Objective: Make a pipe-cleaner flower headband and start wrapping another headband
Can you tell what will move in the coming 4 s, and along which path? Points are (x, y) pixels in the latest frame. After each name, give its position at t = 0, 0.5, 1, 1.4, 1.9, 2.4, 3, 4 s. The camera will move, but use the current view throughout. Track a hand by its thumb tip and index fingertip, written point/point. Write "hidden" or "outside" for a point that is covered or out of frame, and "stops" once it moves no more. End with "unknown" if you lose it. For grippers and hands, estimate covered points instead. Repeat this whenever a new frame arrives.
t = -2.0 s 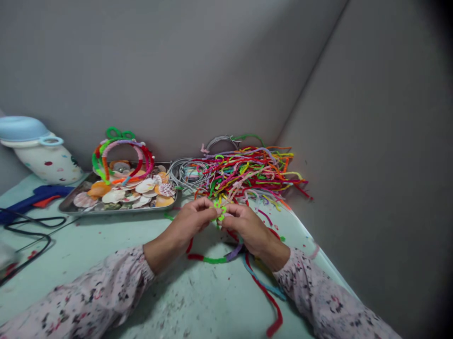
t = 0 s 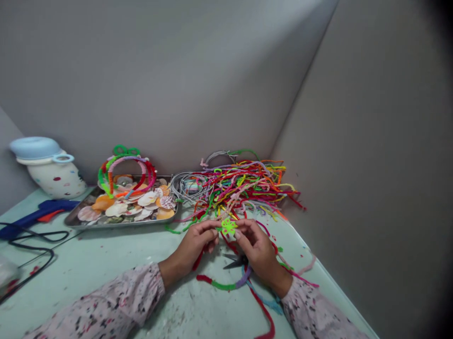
multicolored headband with lime-green flower: (229, 230) (229, 229) (252, 213) (236, 223) (231, 228) (229, 232) (229, 234) (228, 237)
left hand: (219, 231)/(223, 226) (223, 232)/(222, 228) (207, 215)/(206, 212) (225, 223)/(225, 234) (227, 228)/(225, 231) (224, 228)/(221, 229) stops
right hand: (238, 233)/(236, 224) (236, 235)/(235, 225) (258, 228)/(250, 230) (243, 237)/(237, 239) (234, 244)/(226, 248) (228, 248)/(222, 253) (226, 251)/(222, 258) (225, 253)/(219, 259)

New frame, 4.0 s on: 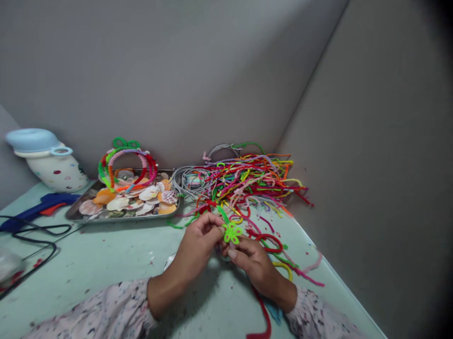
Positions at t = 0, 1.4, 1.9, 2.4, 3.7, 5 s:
left hand: (227, 228)/(224, 227) (229, 223)/(226, 229) (233, 229)/(227, 231) (239, 238)/(233, 241) (233, 236)/(230, 236) (229, 229)/(227, 228)
right hand: (229, 251)/(222, 257) (230, 248)/(225, 255) (248, 231)/(240, 224) (240, 231)/(241, 237) (243, 229)/(243, 238) (240, 237)/(240, 242)

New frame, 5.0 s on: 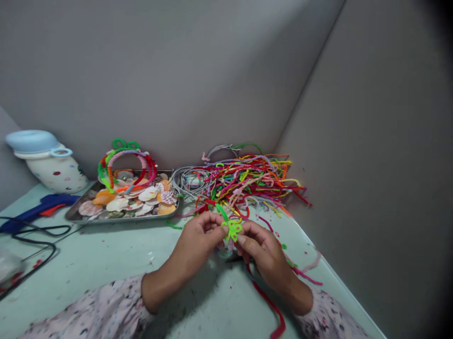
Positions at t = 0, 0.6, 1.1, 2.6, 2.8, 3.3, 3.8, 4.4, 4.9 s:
multicolored headband with lime-green flower: (233, 231) (234, 223) (242, 218) (217, 209) (218, 207) (218, 208) (216, 205) (224, 220) (223, 218)
left hand: (227, 229)/(225, 227) (228, 225)/(228, 223) (219, 208)/(222, 204) (207, 210)/(207, 220) (208, 210)/(207, 222) (208, 211)/(207, 222) (203, 208)/(202, 219) (211, 223)/(209, 233) (211, 223)/(209, 233)
right hand: (239, 237)/(238, 241) (234, 234)/(233, 237) (249, 224)/(246, 225) (238, 229)/(236, 215) (240, 228)/(236, 217) (242, 226)/(238, 216) (244, 220)/(237, 219) (219, 206)/(215, 207) (216, 208)/(217, 208)

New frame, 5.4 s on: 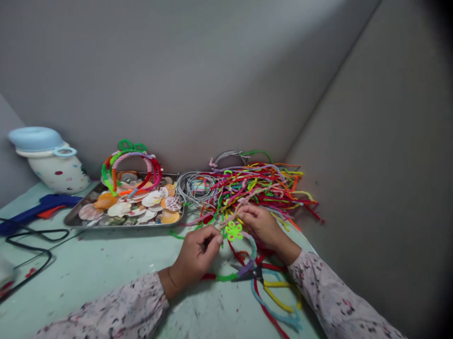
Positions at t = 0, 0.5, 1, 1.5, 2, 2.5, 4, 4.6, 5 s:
multicolored headband with lime-green flower: (234, 232) (233, 230) (234, 229) (232, 226) (237, 227) (240, 228) (239, 226) (233, 223) (233, 222)
left hand: (221, 237)/(218, 248) (221, 233)/(219, 245) (221, 234)/(219, 244) (220, 231)/(223, 231) (223, 238)/(229, 238) (229, 243)/(234, 242) (228, 243)/(229, 252) (219, 232)/(221, 245) (219, 233)/(224, 236)
right hand: (240, 214)/(237, 217) (252, 221)/(250, 221) (254, 223)/(252, 222) (256, 226)/(254, 228) (248, 243)/(242, 245) (241, 246)/(236, 246) (239, 249)/(235, 250) (280, 218)/(273, 216) (276, 220)/(276, 219)

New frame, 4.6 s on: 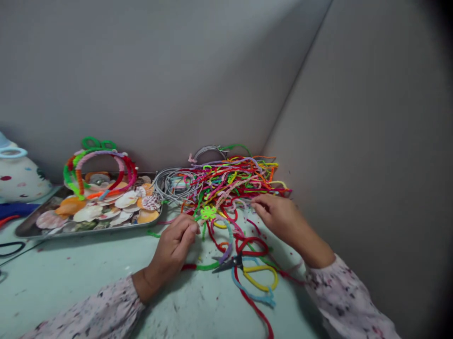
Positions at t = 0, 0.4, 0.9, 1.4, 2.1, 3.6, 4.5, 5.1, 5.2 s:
short lavender pipe cleaner: hidden (246, 202) (249, 206) (222, 233) (214, 232) stops
left hand: (194, 226)/(197, 238) (194, 227)/(200, 229) (195, 226)/(200, 228) (202, 232)/(206, 236) (202, 232)/(203, 237) (203, 228)/(204, 235) stops
right hand: (254, 207)/(249, 206) (255, 210)/(256, 209) (258, 209)/(256, 210) (234, 229)/(232, 230) (218, 241)/(215, 229) (225, 238)/(233, 245) (224, 236)/(228, 243) (228, 236)/(233, 243) (230, 239)/(233, 246)

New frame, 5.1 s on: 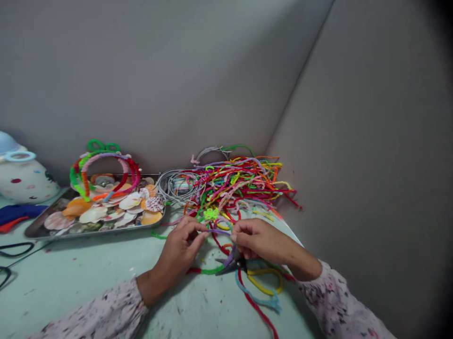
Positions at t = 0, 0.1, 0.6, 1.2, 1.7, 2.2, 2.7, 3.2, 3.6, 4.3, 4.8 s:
short lavender pipe cleaner: (220, 232) (220, 233) (216, 235) (218, 238) (218, 239) (222, 241) (257, 205) hidden hidden hidden hidden
short magenta pipe cleaner: hidden hidden hidden hidden hidden hidden (258, 227) (258, 227) (258, 227) (242, 228) (243, 228)
right hand: (232, 238)/(236, 245) (234, 241)/(237, 248) (224, 243)/(224, 248) (232, 240)/(230, 249) (233, 241)/(229, 248) (237, 238)/(236, 246) (266, 208)/(265, 213) (254, 211)/(252, 215) (255, 216)/(253, 214) (251, 233)/(251, 236) (251, 236)/(252, 237)

